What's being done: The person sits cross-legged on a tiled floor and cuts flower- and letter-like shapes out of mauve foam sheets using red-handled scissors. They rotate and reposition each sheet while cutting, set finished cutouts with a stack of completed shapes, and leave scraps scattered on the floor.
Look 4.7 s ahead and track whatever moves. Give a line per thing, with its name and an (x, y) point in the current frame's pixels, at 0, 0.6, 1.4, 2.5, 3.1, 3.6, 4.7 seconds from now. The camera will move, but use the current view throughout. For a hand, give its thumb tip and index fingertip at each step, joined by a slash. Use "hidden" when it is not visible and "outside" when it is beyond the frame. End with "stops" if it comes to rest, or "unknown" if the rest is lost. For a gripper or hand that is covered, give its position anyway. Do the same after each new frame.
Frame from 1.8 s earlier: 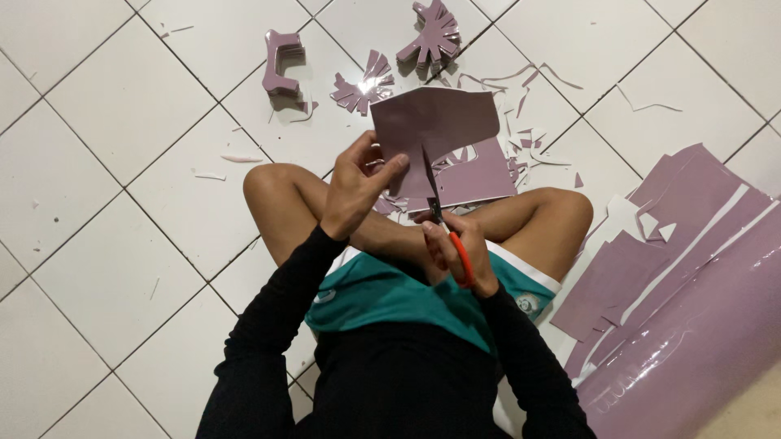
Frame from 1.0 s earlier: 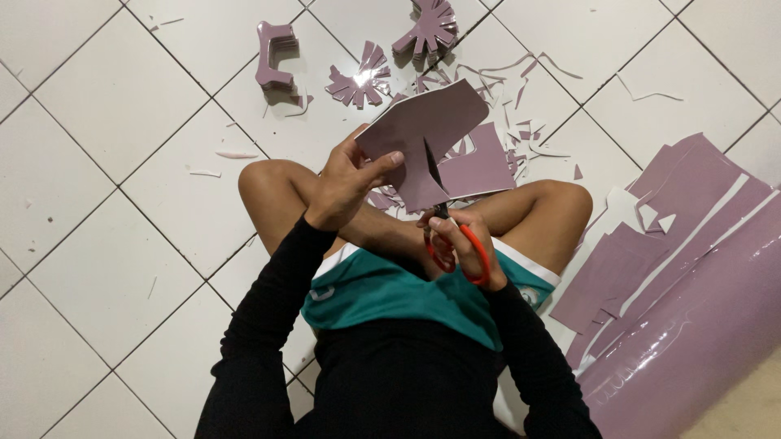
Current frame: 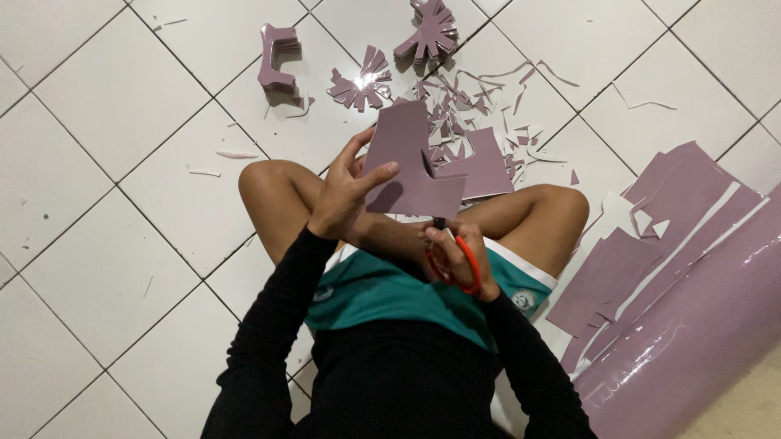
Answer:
red-handled scissors: (442, 226) (442, 239) (454, 260) (434, 204) (434, 200) (428, 212) (431, 211)
mauve foam sheet cutout: (410, 165) (417, 181) (428, 206) (347, 107) (369, 123) (374, 87) (404, 118)
left hand: (394, 168)/(387, 129) (411, 179)/(407, 151) (422, 179)/(419, 138) (384, 144)/(384, 141) (404, 163)/(398, 165) (386, 145)/(372, 105) (408, 166)/(396, 121)
right hand: (433, 229)/(423, 239) (434, 228)/(432, 245) (435, 229)/(428, 235) (430, 206)/(417, 209) (434, 200)/(413, 202) (420, 214)/(408, 213) (418, 216)/(412, 225)

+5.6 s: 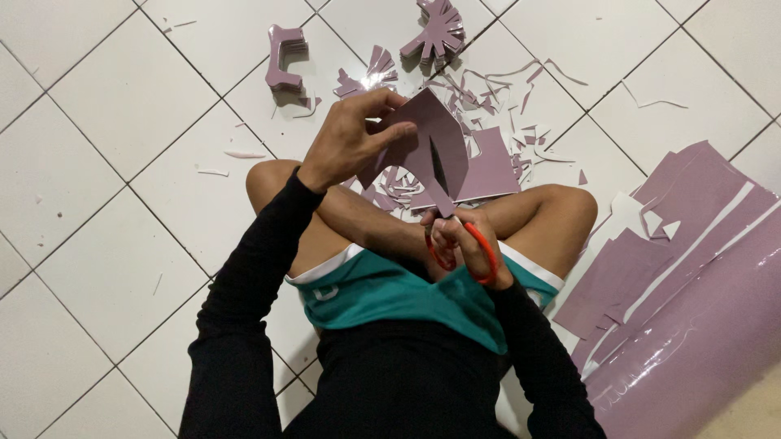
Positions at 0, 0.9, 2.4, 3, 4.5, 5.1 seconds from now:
red-handled scissors: (449, 216) (457, 205) (430, 201) (435, 203) (445, 209) (449, 206)
mauve foam sheet cutout: (421, 146) (431, 172) (420, 94) (426, 98) (421, 140) (414, 147)
left hand: (414, 127)/(412, 104) (412, 183)/(394, 175) (408, 154)/(400, 124) (417, 160)/(408, 128) (397, 129)/(374, 91) (390, 154)/(378, 145)
right hand: (441, 222)/(426, 227) (451, 200)/(441, 201) (422, 207)/(413, 201) (424, 204)/(421, 215) (442, 220)/(427, 221) (450, 221)/(425, 214)

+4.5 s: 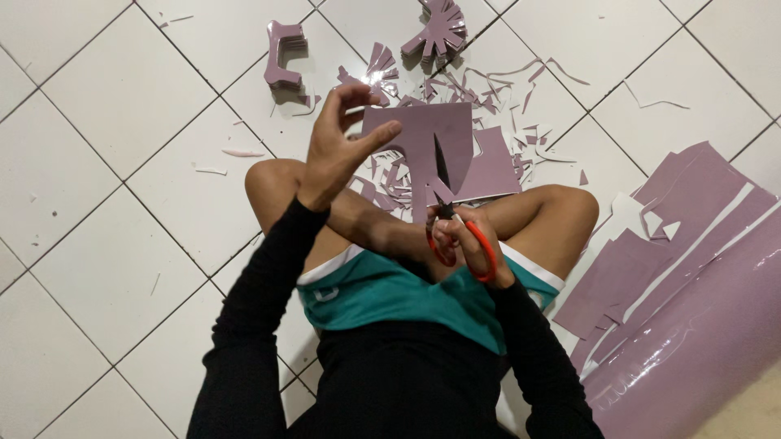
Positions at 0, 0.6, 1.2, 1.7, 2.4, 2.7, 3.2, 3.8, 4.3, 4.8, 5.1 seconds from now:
red-handled scissors: (447, 210) (450, 206) (451, 204) (473, 191) (484, 170) (434, 216) (431, 204) (435, 205) stops
mauve foam sheet cutout: (423, 140) (416, 146) (421, 160) (417, 162) (439, 119) (402, 92) (419, 105) (423, 107) (430, 137) (416, 143) (410, 150)
left hand: (399, 129)/(375, 91) (391, 154)/(380, 145) (410, 188)/(396, 186) (401, 182)/(387, 175) (422, 169)/(413, 144) (388, 136)/(379, 118) (397, 154)/(388, 136) (405, 154)/(380, 120) (408, 163)/(407, 139) (403, 169)/(397, 159) (396, 159)/(390, 146)
right hand: (444, 220)/(428, 221) (451, 221)/(426, 215) (442, 211)/(432, 215) (469, 191)/(450, 204) (446, 169)/(456, 159) (427, 225)/(420, 224) (420, 212)/(411, 203) (423, 211)/(419, 218) (425, 213)/(425, 230) (431, 218)/(434, 241) (439, 221)/(415, 223)

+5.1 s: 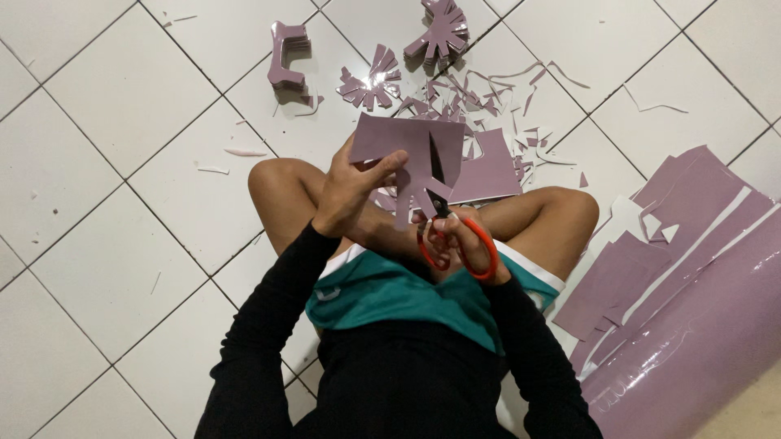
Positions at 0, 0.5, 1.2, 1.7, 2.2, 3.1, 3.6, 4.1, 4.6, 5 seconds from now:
red-handled scissors: (442, 205) (452, 208) (486, 182) (495, 176) (436, 208) (437, 205) (437, 208) (439, 206) (447, 207) (454, 200)
mauve foam sheet cutout: (412, 151) (425, 162) (422, 167) (437, 132) (416, 105) (427, 121) (438, 147) (427, 150) (420, 163) (410, 154)
left hand: (398, 160)/(393, 147) (412, 185)/(411, 171) (405, 174)/(399, 159) (419, 189)/(407, 161) (402, 149)/(390, 119) (409, 150)/(378, 97) (420, 159)/(424, 131) (417, 154)/(412, 147) (419, 173)/(419, 177) (406, 159)/(410, 162)
right hand: (441, 221)/(417, 224) (439, 206)/(433, 217) (480, 183)/(459, 185) (457, 170)/(473, 159) (430, 215)/(419, 204) (424, 211)/(424, 213) (424, 211)/(421, 226) (435, 215)/(440, 235) (431, 206)/(424, 211) (444, 202)/(430, 212)

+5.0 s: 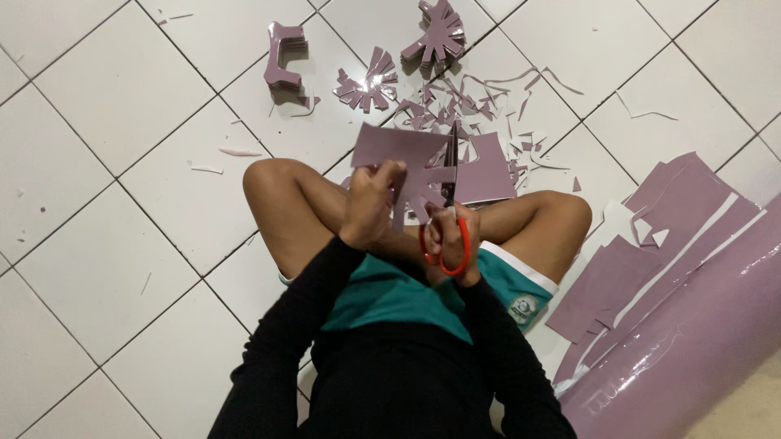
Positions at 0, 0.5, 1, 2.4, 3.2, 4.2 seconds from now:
mauve foam sheet cutout: (406, 156) (396, 148) (403, 148) (424, 121) (440, 157) (428, 172)
left hand: (403, 161)/(406, 164) (398, 163)/(397, 173) (403, 166)/(393, 172) (416, 157)/(405, 125) (413, 162)/(373, 99) (411, 166)/(400, 155)
right hand: (439, 204)/(425, 214) (434, 218)/(424, 218) (442, 212)/(435, 228) (424, 209)/(414, 203) (431, 207)/(415, 200) (448, 207)/(421, 221)

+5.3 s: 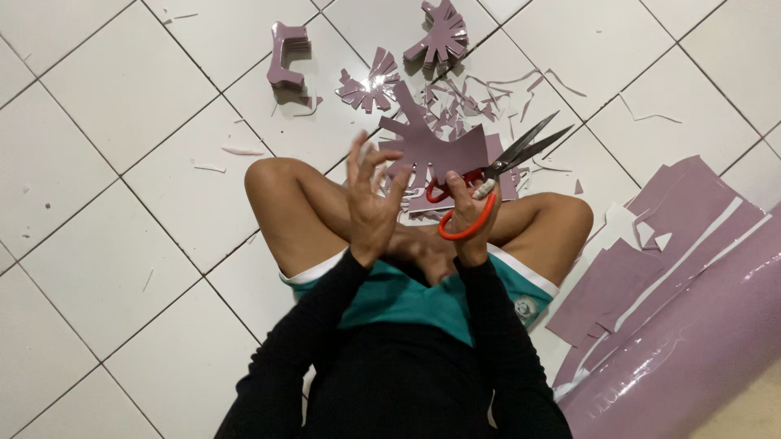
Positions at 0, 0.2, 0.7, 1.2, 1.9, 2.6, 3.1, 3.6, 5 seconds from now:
red-handled scissors: (491, 174) (465, 180) (428, 206) (432, 207) (438, 207) (446, 211) (443, 223) (453, 209) (435, 208)
mauve foam sheet cutout: (433, 146) (413, 132) (404, 129) (409, 134) (421, 165) (436, 177) (434, 189) (348, 98) (395, 141)
left hand: (411, 172)/(398, 151) (413, 161)/(402, 137) (406, 161)/(394, 128) (411, 162)/(387, 120) (401, 172)/(372, 123) (412, 194)/(421, 188) (422, 171)/(413, 140) (364, 126)/(360, 120) (407, 168)/(405, 165)
right hand: (451, 172)/(455, 178) (439, 184)/(445, 169) (419, 213)/(411, 203) (421, 211)/(417, 222) (430, 216)/(421, 226) (450, 208)/(428, 222) (438, 215)/(424, 232) (443, 210)/(432, 219) (425, 214)/(411, 215)

